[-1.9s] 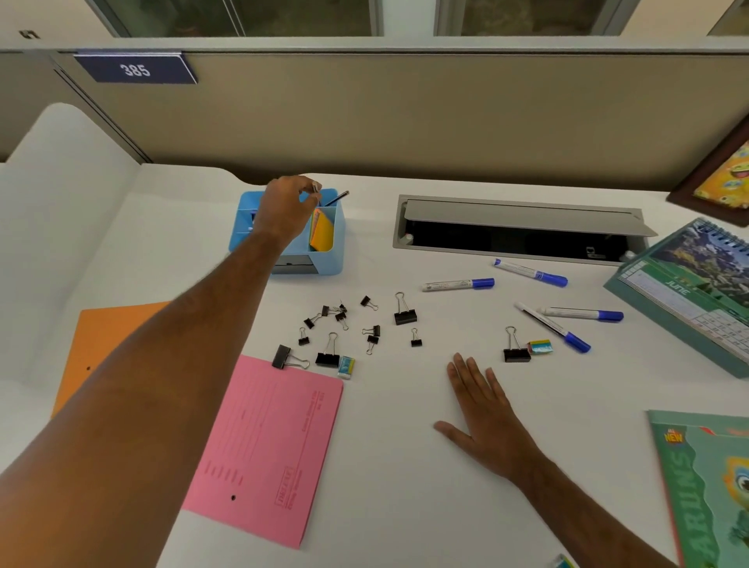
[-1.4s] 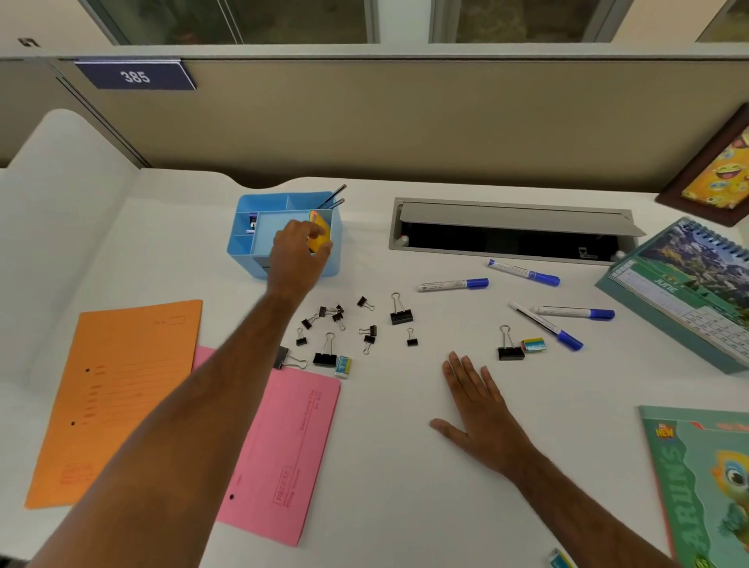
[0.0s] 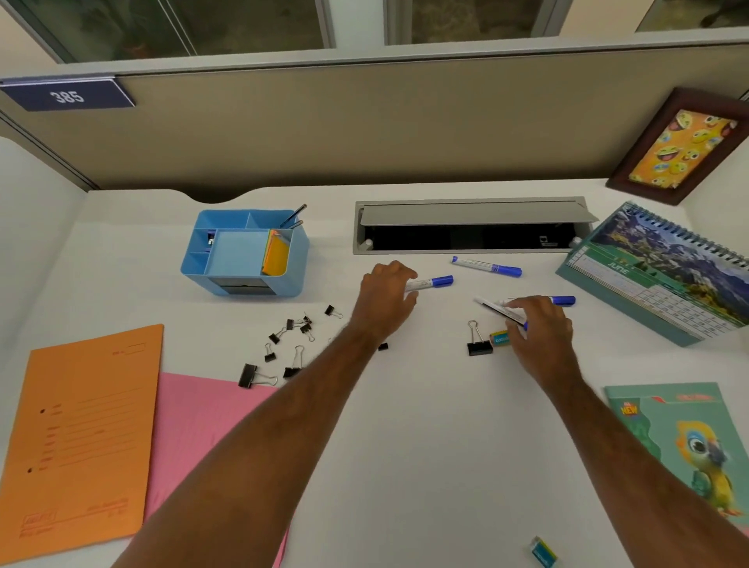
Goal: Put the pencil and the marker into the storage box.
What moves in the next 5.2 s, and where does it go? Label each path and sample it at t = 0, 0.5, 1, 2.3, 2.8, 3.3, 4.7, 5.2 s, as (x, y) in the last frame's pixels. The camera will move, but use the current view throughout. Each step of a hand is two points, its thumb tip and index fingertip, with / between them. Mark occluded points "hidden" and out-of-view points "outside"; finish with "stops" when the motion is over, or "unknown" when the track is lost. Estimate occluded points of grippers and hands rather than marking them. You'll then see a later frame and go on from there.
white marker with blue cap: (426, 283) (431, 286) (351, 236) hidden (240, 205) stops
white marker with blue cap: (506, 313) (506, 313) (506, 313) (514, 316) (473, 302) (392, 270) (237, 220) (237, 220)
white marker with blue cap: (548, 301) (548, 301) (548, 301) (548, 301) (548, 301) (548, 301) (529, 315) (515, 290)
left hand: (416, 290)/(413, 275) (426, 282)/(418, 277) (353, 240)/(347, 208) (280, 227)/(268, 204) (448, 314)/(452, 283) (390, 276)/(390, 264) (233, 232)/(226, 215) (341, 272)/(341, 257)
right hand: (511, 324)/(510, 307) (529, 344)/(539, 322) (528, 343)/(539, 321) (532, 334)/(537, 325) (487, 309)/(486, 298) (482, 302)/(485, 280) (532, 319)/(530, 310) (505, 305)/(511, 288)

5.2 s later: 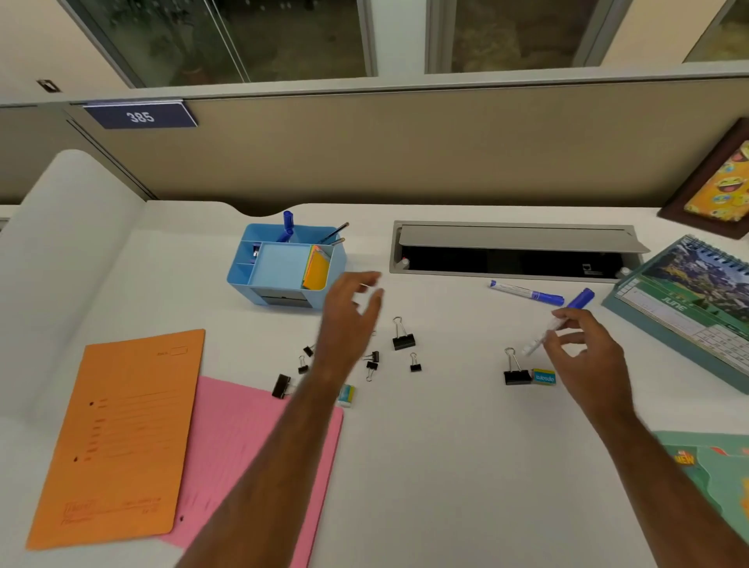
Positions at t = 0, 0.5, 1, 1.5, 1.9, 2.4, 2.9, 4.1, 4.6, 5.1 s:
white marker with blue cap: (559, 321) (474, 338) (394, 289) (248, 204) (277, 231) (284, 235) (284, 235) (284, 235) hidden hidden
white marker with blue cap: (527, 293) (527, 293) (527, 293) (527, 293) (527, 293) (527, 293) (524, 293) (444, 361) (311, 280) (246, 216)
left hand: (381, 292)/(381, 276) (466, 319)/(465, 311) (392, 270)/(388, 262) (245, 195)/(236, 190) (273, 232)/(266, 220) (309, 275)/(296, 255) (398, 350)/(401, 334) (438, 369)/(436, 344) (322, 291)/(297, 237) (239, 209)/(234, 198)
right hand: (547, 335)/(555, 318) (465, 364)/(461, 347) (476, 355)/(470, 341) (516, 346)/(511, 335) (513, 345)/(509, 333) (541, 316)/(548, 302) (540, 317)/(547, 292) (462, 365)/(451, 346) (440, 356)/(450, 324) (440, 369)/(446, 331)

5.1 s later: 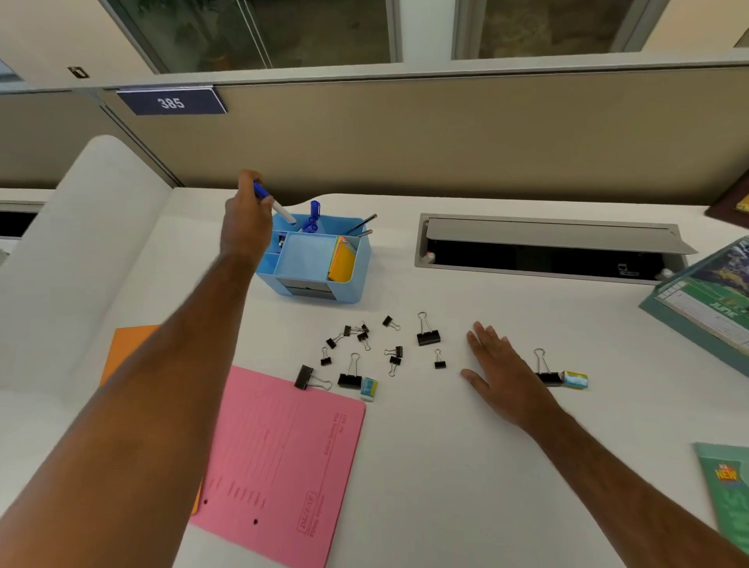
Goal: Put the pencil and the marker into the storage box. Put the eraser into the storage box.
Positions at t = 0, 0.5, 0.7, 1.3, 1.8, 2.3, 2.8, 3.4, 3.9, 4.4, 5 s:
white marker with blue cap: (275, 205) (305, 224) (305, 224) hidden hidden hidden hidden hidden hidden hidden hidden
eraser in colourful sleeve: (369, 388) (369, 388) (369, 388) (369, 388) (373, 385) (282, 269) (267, 256) hidden hidden hidden hidden
eraser in colourful sleeve: (575, 379) (575, 379) (575, 379) (575, 379) (575, 379) (575, 379) (575, 379) (575, 379) (572, 380) (574, 385) (454, 373)
left hand: (268, 198)/(264, 186) (296, 223)/(291, 196) (307, 232)/(296, 206) (374, 359)/(366, 348) (380, 388)/(373, 369) (285, 273)/(273, 266) (267, 256)/(255, 255) (305, 300)/(286, 287) (439, 384)/(432, 363) (469, 397)/(465, 386) (454, 374)/(445, 364)
right hand: (468, 367)/(473, 329) (467, 365)/(474, 327) (467, 366)/(473, 327) (478, 395)/(482, 355) (473, 409)/(482, 362) (467, 414)/(481, 363) (462, 416)/(480, 363) (471, 408)/(479, 362) (568, 405)/(577, 371) (568, 393)/(573, 382) (482, 399)/(480, 375)

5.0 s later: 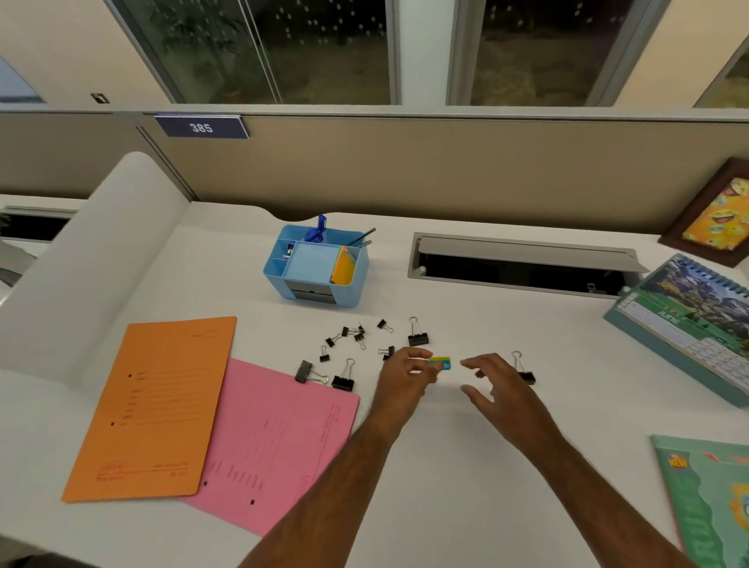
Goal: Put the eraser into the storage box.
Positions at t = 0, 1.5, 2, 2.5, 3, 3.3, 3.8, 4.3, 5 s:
eraser in colourful sleeve: outside outside outside outside outside outside (519, 523) (469, 482) (334, 336)
left hand: (438, 364)/(431, 356) (285, 286)/(271, 276) (373, 388)/(368, 361) (424, 468)/(407, 419) (437, 492)/(411, 434) (438, 493)/(412, 436) (512, 564)/(499, 494) (482, 504)/(468, 472) (344, 342)/(330, 333)
right hand: (462, 388)/(461, 366) (452, 409)/(458, 367) (476, 439)/(476, 395) (513, 502)/(516, 455) outside/(538, 526) outside/(554, 554) (516, 521)/(524, 503) (464, 481)/(478, 459) (448, 408)/(456, 377)

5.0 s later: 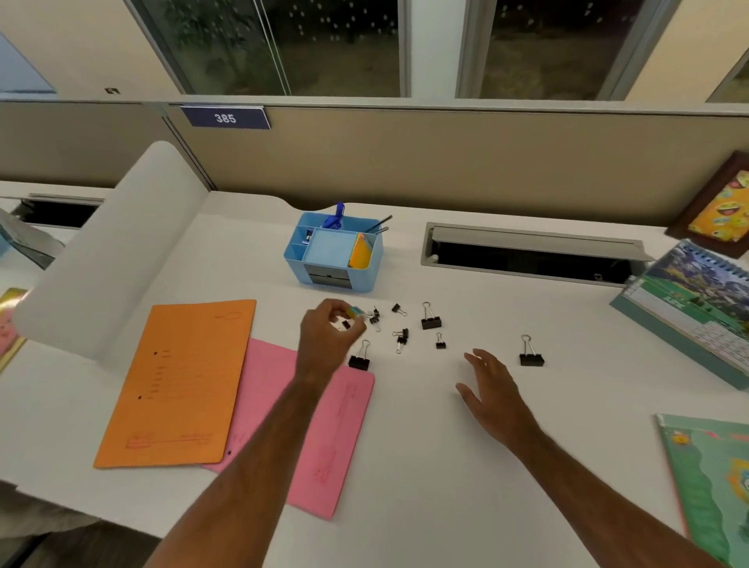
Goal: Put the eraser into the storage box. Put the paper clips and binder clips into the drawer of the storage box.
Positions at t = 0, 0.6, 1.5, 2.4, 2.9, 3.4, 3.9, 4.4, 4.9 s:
eraser in colourful sleeve: (356, 313) (292, 245) hidden hidden hidden hidden hidden hidden hidden
left hand: (364, 320)/(351, 311) (298, 253)/(288, 243) (324, 296)/(316, 286) (331, 282)/(320, 275) (329, 278)/(318, 273) (328, 277)/(321, 279) (320, 286)/(311, 298) (317, 285)/(308, 295) (317, 303)/(309, 301)
right hand: (460, 385)/(468, 358) (455, 365)/(472, 335) (457, 364)/(472, 336) (363, 287)/(355, 272) (343, 263)/(339, 252) (354, 269)/(341, 254) (359, 264)/(339, 251) (361, 267)/(338, 251) (350, 274)/(337, 254)

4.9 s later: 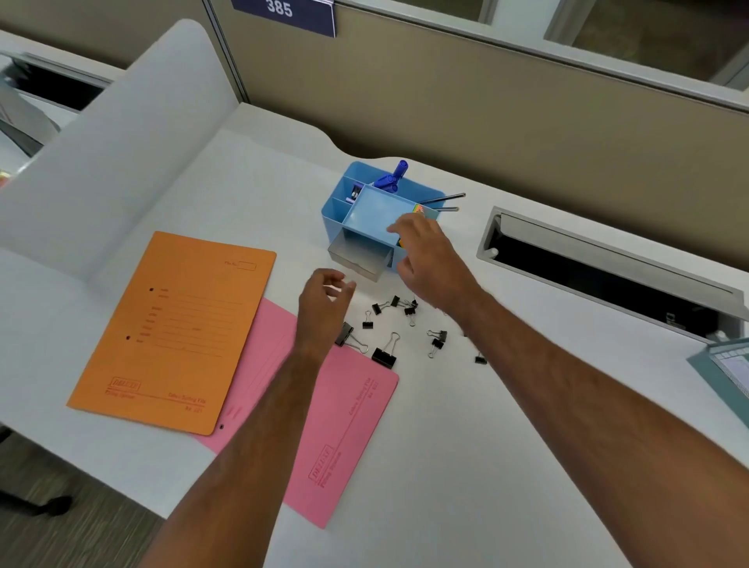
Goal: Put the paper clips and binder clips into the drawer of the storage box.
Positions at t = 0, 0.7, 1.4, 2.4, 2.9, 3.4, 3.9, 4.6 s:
small black binder clip: (367, 323) (366, 321) (359, 293) (367, 262) stops
small black binder clip: (437, 344) (437, 344) (437, 344) (433, 345) (426, 343) (396, 282) (365, 252) (366, 253)
left hand: (353, 282)/(343, 276) (374, 319)/(366, 313) (364, 300)/(352, 285) (400, 319)/(394, 305) (422, 346)/(418, 333) (390, 287)/(386, 281) (360, 255)/(351, 243) (403, 333)/(404, 324)
right hand: (402, 259)/(391, 229) (461, 381)/(458, 348) (452, 367)/(444, 337) (436, 349)/(436, 342) (432, 346)/(430, 338) (442, 341)/(443, 323) (449, 349)/(450, 330) (448, 347)/(450, 345)

